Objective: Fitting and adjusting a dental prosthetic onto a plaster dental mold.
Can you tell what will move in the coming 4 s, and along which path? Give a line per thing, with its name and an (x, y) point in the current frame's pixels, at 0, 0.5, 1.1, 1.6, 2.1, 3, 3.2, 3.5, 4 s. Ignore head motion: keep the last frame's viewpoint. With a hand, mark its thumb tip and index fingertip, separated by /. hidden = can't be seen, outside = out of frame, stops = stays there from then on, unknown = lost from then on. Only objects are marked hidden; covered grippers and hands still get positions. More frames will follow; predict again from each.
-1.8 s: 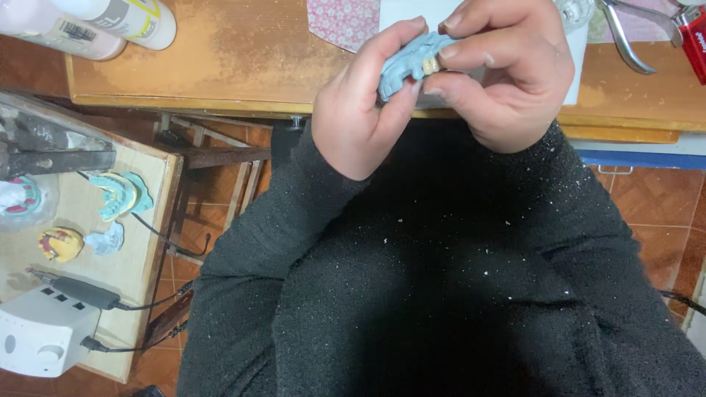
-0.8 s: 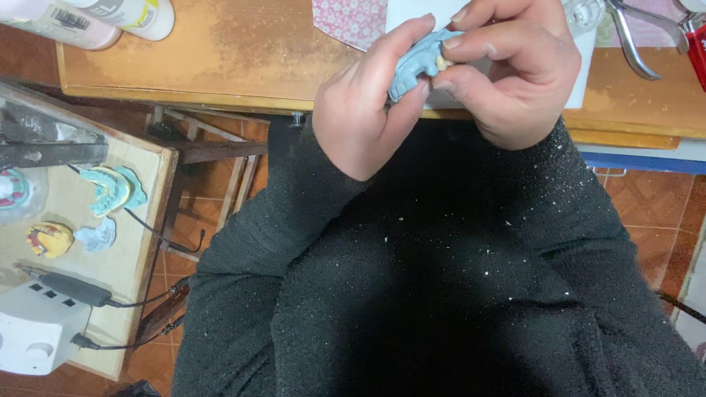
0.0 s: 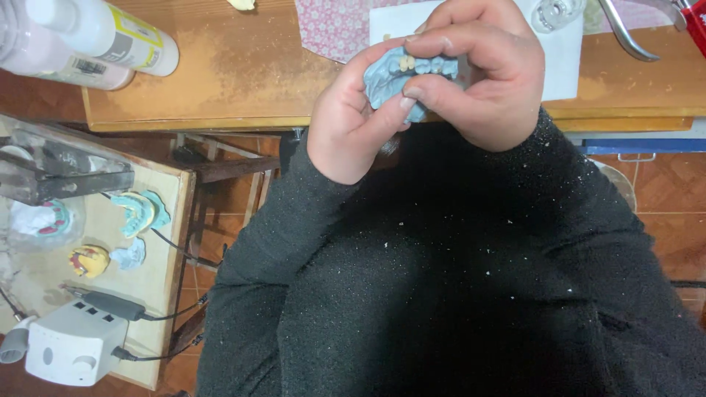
blue plaster dental mold: (406, 79) (410, 78) (410, 78) (403, 75) (403, 74) (396, 73) (396, 73) (312, 35) hidden
small ivory prosthetic tooth: (403, 64) (410, 60) (407, 60) (409, 55) (409, 45) (404, 48) (407, 50) (470, 25) (391, 98)
small ivory prosthetic tooth: (410, 62) (417, 59) (415, 58) (417, 56) (445, 36) (462, 65) (465, 70) (470, 79) hidden
left hand: (407, 101)/(402, 47) (410, 101)/(410, 50) (409, 99)/(410, 43) (410, 95)/(406, 40) (409, 88)/(406, 41) (403, 91)/(398, 36) (402, 91)/(395, 37) (313, 40)/(292, 13) unknown
right hand: (413, 84)/(421, 52) (419, 79)/(426, 49) (421, 78)/(426, 49) (423, 64)/(424, 49) (453, 47)/(455, 32) (422, 63)/(417, 45) (429, 63)/(423, 50) (465, 29)/(474, 26) (390, 105)/(397, 93)

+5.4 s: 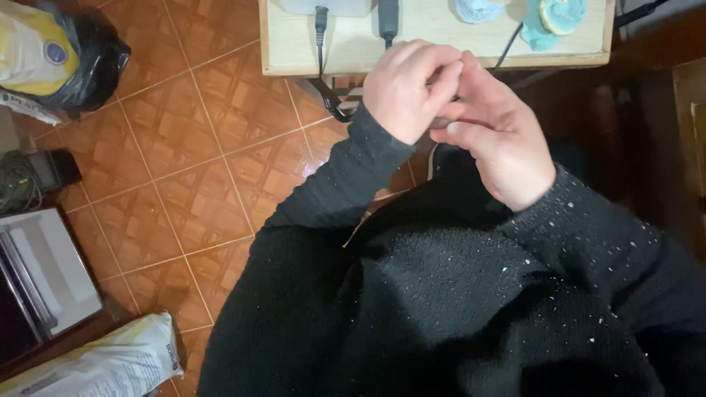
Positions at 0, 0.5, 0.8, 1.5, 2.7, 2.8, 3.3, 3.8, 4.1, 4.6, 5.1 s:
small ivory prosthetic tooth: hidden hidden hidden hidden (520, 148) (525, 152) (524, 170) (527, 174) (538, 186) (561, 203) (557, 203)
gray corded rotary handpiece: (388, 17) outside outside (593, 89) (571, 154) (575, 156) (574, 170) (564, 173) (546, 187) (553, 199) (548, 199)
left hand: (454, 67)/(453, 58) (391, 8)/(386, 14) (375, 5)/outside (356, 41)/(355, 44) (513, 148)/(525, 136) (513, 152)/(531, 141) (518, 172)/(538, 157) (521, 176)/(536, 161) (532, 189)/(548, 172) (552, 204)/(566, 196) (551, 204)/(557, 195)
right hand: (454, 129)/(458, 54) (441, 117)/(440, 62) (457, 104)/(447, 79) (581, 71)/(563, 64) (527, 152)/(529, 150) (530, 155)/(532, 151) (528, 171)/(531, 177) (563, 184)/(538, 158) (522, 190)/(521, 184) (532, 218)/(508, 184) (524, 211)/(509, 186)

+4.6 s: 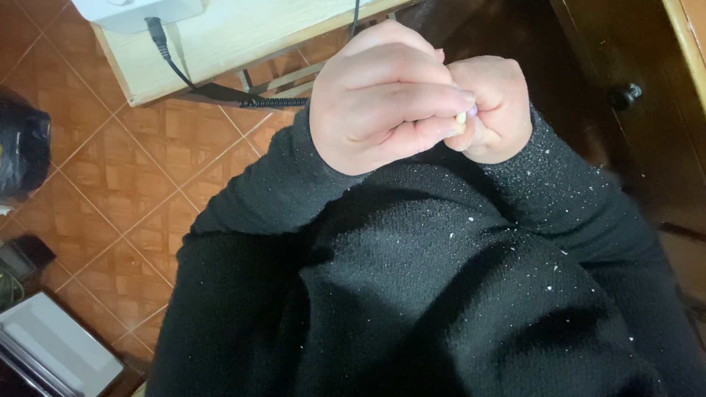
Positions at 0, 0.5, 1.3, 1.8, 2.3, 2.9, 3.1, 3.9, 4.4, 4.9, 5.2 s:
small ivory prosthetic tooth: (461, 117) (458, 118) (459, 114) (462, 115) (457, 112) (457, 114) (455, 113) (450, 113) (450, 113) (446, 100) (448, 101)
gray corded rotary handpiece: (471, 111) (466, 116) (475, 108) (479, 111) (476, 111) (472, 113) (464, 116) (457, 118) (455, 116) (502, 97) (495, 98)
left hand: (454, 122)/(463, 107) (453, 123)/(454, 109) (446, 116)/(460, 105) (449, 116)/(460, 104) (444, 114)/(455, 100) (452, 118)/(455, 101) (450, 117)/(454, 101) (448, 118)/(449, 98) (447, 115)/(448, 99) (434, 103)/(446, 87) (436, 106)/(447, 85)
right hand: (448, 144)/(425, 111) (441, 138)/(429, 113) (438, 134)/(463, 111) (440, 137)/(469, 111) (434, 133)/(465, 106) (434, 126)/(452, 108) (440, 130)/(433, 108) (436, 124)/(437, 111) (438, 129)/(432, 113) (458, 97)/(456, 101) (452, 97)/(454, 105)

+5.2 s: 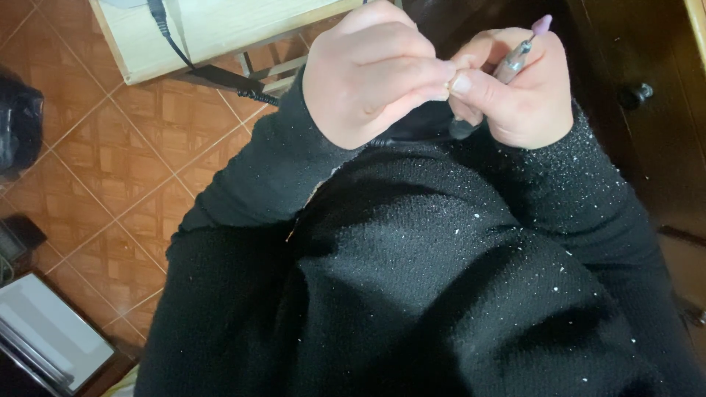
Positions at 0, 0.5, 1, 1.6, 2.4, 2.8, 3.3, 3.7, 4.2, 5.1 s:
small ivory prosthetic tooth: (450, 84) hidden hidden (361, 148) hidden hidden hidden hidden hidden hidden
gray corded rotary handpiece: (503, 75) (484, 29) (486, 8) (325, 34) outside outside stops
left hand: (437, 89)/(450, 66) (360, 27)/(356, 15) outside (368, 156)/(361, 144) outside (545, 162)/(547, 157) outside (671, 48)/outside (681, 61)/outside outside
right hand: (455, 80)/(457, 90) (453, 36)/(454, 41) (437, 22)/(451, 30) (324, 74)/outside (435, 144)/(422, 122) (582, 189)/(609, 170) outside outside outside outside

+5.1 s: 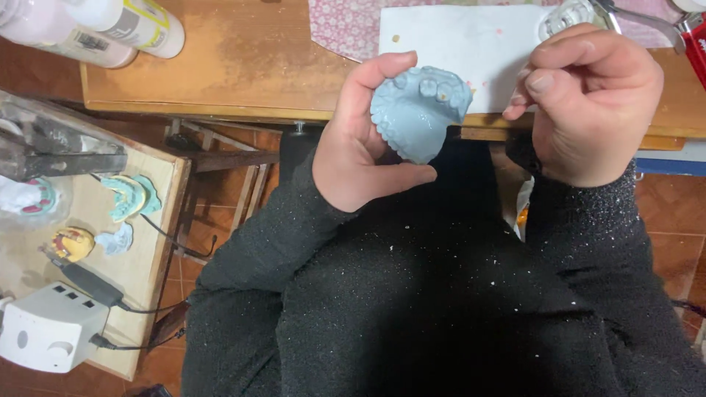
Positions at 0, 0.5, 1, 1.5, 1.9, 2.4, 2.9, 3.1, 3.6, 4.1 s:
blue plaster dental mold: (419, 110) (424, 109) (428, 100) (425, 108) (437, 111) (437, 108) (432, 109) (434, 114) (433, 114) (436, 119)
small ivory prosthetic tooth: hidden (556, 63) (467, 77) (433, 92) (437, 85) (433, 82) (435, 89) stops
left hand: (425, 174)/(403, 63) (435, 169)/(411, 53) (440, 139)/(420, 65) (420, 119)/(416, 69) (419, 111)/(404, 71) (416, 104)/(404, 64) (420, 113)/(409, 76) (423, 108)/(410, 80) (417, 103)/(420, 71) (419, 112)/(428, 89)
right hand: (537, 69)/(543, 70) (536, 72)/(545, 65) (476, 76)/(483, 66) (429, 98)/(436, 84) (429, 97)/(431, 74) (428, 94)/(445, 49) (438, 100)/(437, 80) (437, 101)/(433, 80) (428, 102)/(463, 57) (431, 105)/(484, 67)

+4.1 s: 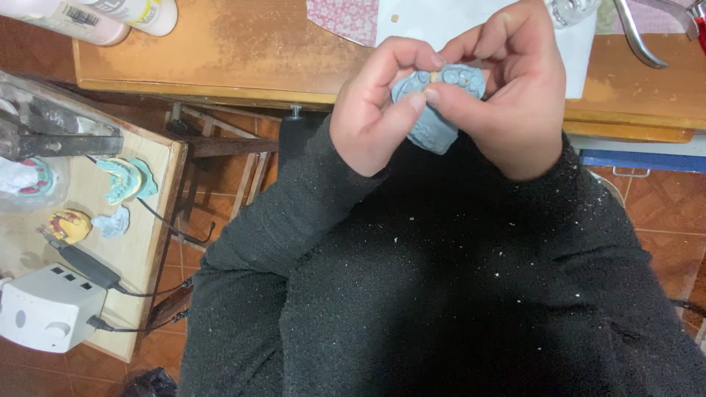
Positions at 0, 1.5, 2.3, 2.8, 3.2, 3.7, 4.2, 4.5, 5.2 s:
blue plaster dental mold: (438, 104) (442, 115) (445, 121) (441, 123) (445, 121) (395, 112) (359, 89) (340, 80) (296, 78)
small ivory prosthetic tooth: (435, 77) hidden hidden (441, 107) (444, 108) (386, 98) (349, 74) (329, 63) (272, 60)
left hand: (419, 97)/(429, 71) (433, 101)/(432, 82) (420, 111)/(438, 83) (435, 115)/(440, 94) (441, 117)/(445, 94) (388, 104)/(387, 83) (352, 79)/(344, 59) (333, 69)/(326, 51) (282, 67)/(269, 48)
right hand: (432, 89)/(489, 46) (435, 118)/(469, 81) (431, 118)/(462, 88) (437, 122)/(470, 92) (443, 123)/(479, 95) (432, 118)/(460, 58) (405, 32)/(402, 24) (415, 30)/(412, 23) (567, 53)/(547, 47)

